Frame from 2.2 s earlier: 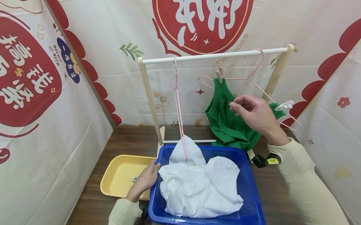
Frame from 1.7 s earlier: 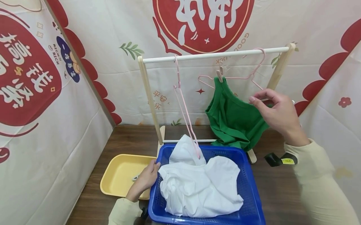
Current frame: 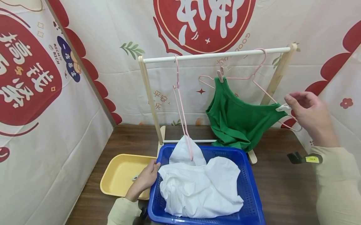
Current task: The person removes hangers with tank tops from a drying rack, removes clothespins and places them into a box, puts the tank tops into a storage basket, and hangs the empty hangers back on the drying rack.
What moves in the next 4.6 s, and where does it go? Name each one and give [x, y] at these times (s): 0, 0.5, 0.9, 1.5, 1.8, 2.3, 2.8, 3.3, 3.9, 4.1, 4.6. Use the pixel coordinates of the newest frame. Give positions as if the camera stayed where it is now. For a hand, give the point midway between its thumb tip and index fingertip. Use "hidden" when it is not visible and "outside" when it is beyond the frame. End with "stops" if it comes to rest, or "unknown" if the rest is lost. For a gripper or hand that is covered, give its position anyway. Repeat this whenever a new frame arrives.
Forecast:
green tank top: [240, 120] [239, 120] [238, 120] [240, 120] [241, 119] [240, 118] [239, 119] [238, 122] [236, 125] stops
pink wire hanger: [253, 78] [252, 79] [251, 78] [253, 78] [255, 76] [256, 72] [257, 72] [255, 77] [255, 79] [257, 77] [264, 75]
pale pink clothespin: [221, 75] [221, 75] [221, 75] [221, 75] [223, 72] [222, 68] [220, 69] [216, 75] [212, 77] stops
white clothespin: [284, 108] [285, 107] [285, 108] [289, 107] [291, 106] [295, 104] [298, 105] [301, 109] [305, 111] [309, 111] [317, 113]
right hand: [293, 99] [282, 110] [281, 113] [284, 112] [286, 110] [288, 108] [291, 108] [293, 113] [294, 114] [295, 114] [304, 116]

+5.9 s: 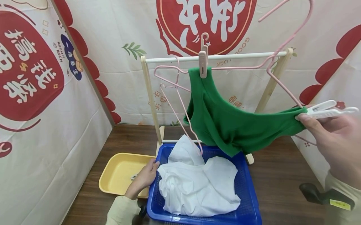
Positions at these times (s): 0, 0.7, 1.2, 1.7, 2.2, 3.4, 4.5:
green tank top: [231, 125] [225, 126] [219, 132] [226, 133] [217, 151] [208, 165] [205, 178]
pink wire hanger: [270, 64] [274, 61] [292, 54] [321, 45] [282, 64] [249, 90] [223, 117]
pale pink clothespin: [203, 61] [195, 57] [201, 40] [214, 27] [193, 54] [181, 89] [171, 122]
white clothespin: [324, 111] [325, 115] [334, 118] [348, 121] [331, 124] [294, 133] [268, 147]
right hand: [306, 114] [307, 115] [319, 117] [334, 121] [314, 127] [283, 142] [262, 154]

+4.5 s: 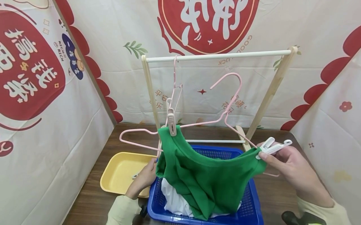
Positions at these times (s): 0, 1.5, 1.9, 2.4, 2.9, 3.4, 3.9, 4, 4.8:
green tank top: [206, 179] [208, 186] [206, 186] stops
pink wire hanger: [225, 117] [207, 147] [205, 145] [204, 142] stops
pale pink clothespin: [171, 122] [169, 158] [172, 153] [174, 148] stops
white clothespin: [271, 148] [251, 164] [246, 163] [241, 160] stops
left hand: [166, 163] [165, 163] [166, 164] [165, 164] [165, 163] [164, 163] [149, 157] [147, 156] [162, 147]
right hand: [264, 155] [250, 172] [246, 170] [242, 167] [239, 165] stops

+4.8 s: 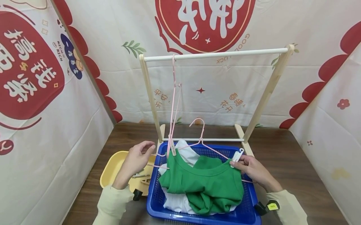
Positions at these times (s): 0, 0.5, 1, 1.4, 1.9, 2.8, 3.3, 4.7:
pale pink clothespin: [173, 148] [173, 148] [173, 148] [172, 149] [172, 150] [172, 152] [171, 154] [164, 148]
left hand: [160, 146] [169, 145] [173, 146] [179, 146] [178, 144] [178, 147] [177, 149] [166, 143]

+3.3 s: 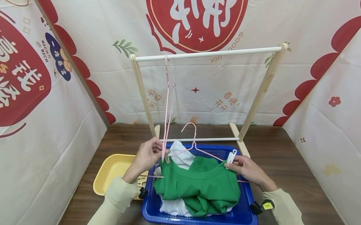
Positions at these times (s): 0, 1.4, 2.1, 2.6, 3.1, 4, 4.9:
pale pink clothespin: [166, 156] [158, 151] [146, 152] [138, 153] [134, 158] [131, 159] [131, 162]
left hand: [172, 151] [160, 145] [149, 147] [142, 149] [138, 152] [137, 154] [137, 157]

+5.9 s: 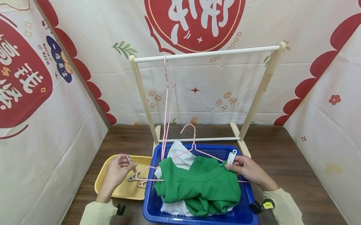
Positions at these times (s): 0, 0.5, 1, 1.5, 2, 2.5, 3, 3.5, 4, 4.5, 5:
pink wire hanger: [193, 147] [194, 147] [193, 147] [193, 147] [193, 149] [193, 150] [193, 151] [193, 152] stops
pale pink clothespin: [132, 164] [132, 166] [141, 177] [141, 177] hidden hidden hidden hidden hidden hidden hidden
left hand: [138, 161] [138, 162] [139, 162] [148, 160] [162, 161] [170, 168] [168, 176] [168, 178] [168, 180] [167, 182] [167, 183]
right hand: [231, 166] [231, 166] [232, 166] [231, 167] [232, 167] [232, 168] [231, 168] [232, 167] [233, 161] stops

